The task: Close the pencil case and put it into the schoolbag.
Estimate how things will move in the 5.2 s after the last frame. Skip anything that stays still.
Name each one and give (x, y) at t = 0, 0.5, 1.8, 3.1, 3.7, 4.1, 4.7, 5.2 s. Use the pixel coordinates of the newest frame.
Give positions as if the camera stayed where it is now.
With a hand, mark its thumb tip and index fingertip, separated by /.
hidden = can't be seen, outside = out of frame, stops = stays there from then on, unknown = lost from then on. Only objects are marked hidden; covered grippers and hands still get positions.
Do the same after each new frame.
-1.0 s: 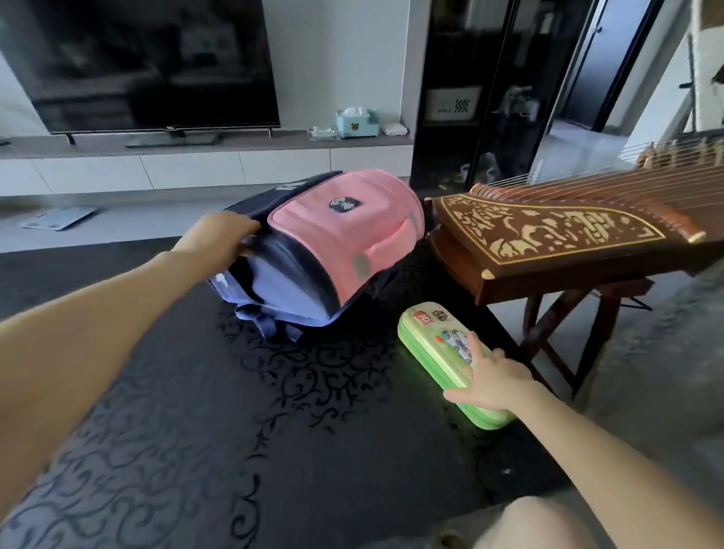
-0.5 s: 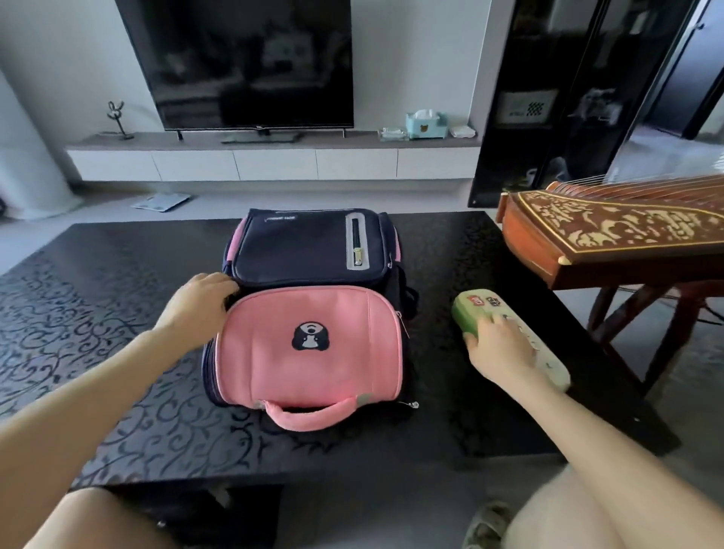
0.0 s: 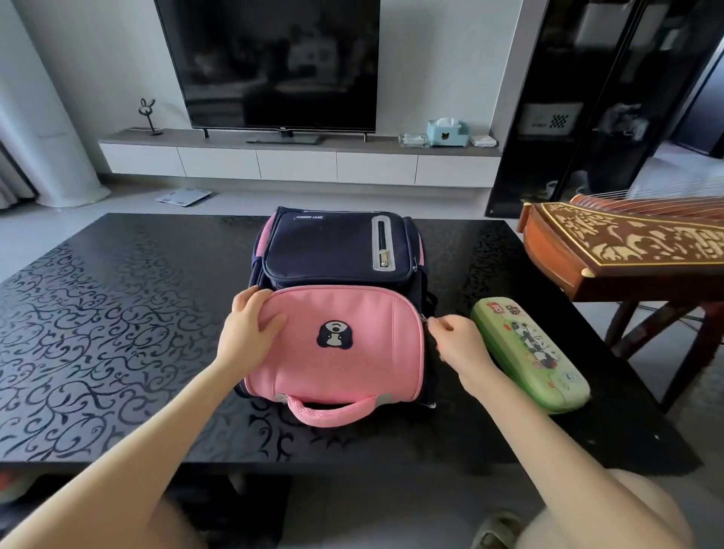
pink and navy schoolbag: (337, 303) (341, 303) (355, 308) (347, 310) (353, 306) (353, 304) (350, 307) (349, 310)
green cartoon pencil case: (529, 353) (529, 353) (529, 353) (529, 353) (519, 344) (439, 307) (368, 283) (377, 277)
left hand: (285, 314)/(272, 291) (283, 316)/(274, 294) (312, 326)/(297, 305) (325, 277)/(323, 258) (315, 266)/(310, 265) (322, 213)/(313, 224) (359, 260)/(361, 246) (404, 240)/(401, 245)
right hand: (430, 319)/(431, 338) (425, 267)/(419, 248) (296, 294)/(298, 296) (394, 338)/(387, 327) (499, 366)/(540, 331) (454, 352)/(454, 277) (404, 301)/(436, 274) (403, 291)/(419, 268)

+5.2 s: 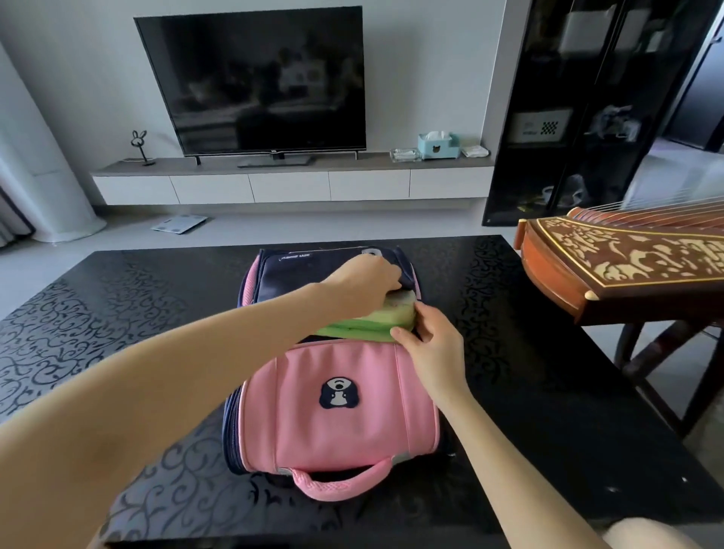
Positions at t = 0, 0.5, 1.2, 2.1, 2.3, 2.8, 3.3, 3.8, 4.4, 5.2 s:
pink and navy schoolbag: (335, 357) (336, 349) (335, 353) (337, 358) (338, 361) (347, 360) (345, 360) (345, 351) (391, 326) (456, 245)
green cartoon pencil case: (362, 320) (385, 309) hidden hidden hidden hidden hidden hidden hidden hidden
left hand: (390, 277)/(388, 281) (392, 289)/(380, 296) (242, 320)/(249, 315) (258, 335)/(256, 353) (261, 334)/(252, 356) (250, 352)/(276, 331) (236, 335)/(263, 327) (260, 317)/(257, 349) (377, 339)/(393, 345) (387, 321)/(385, 273)
right hand: (391, 332)/(409, 305) (390, 305)/(398, 308) (294, 336)/(302, 310) (285, 351)/(291, 361) (277, 346)/(287, 365) (293, 355)/(300, 372) (435, 310)/(440, 326) (423, 370)/(464, 353) (450, 344)/(499, 334) (529, 223)/(532, 195)

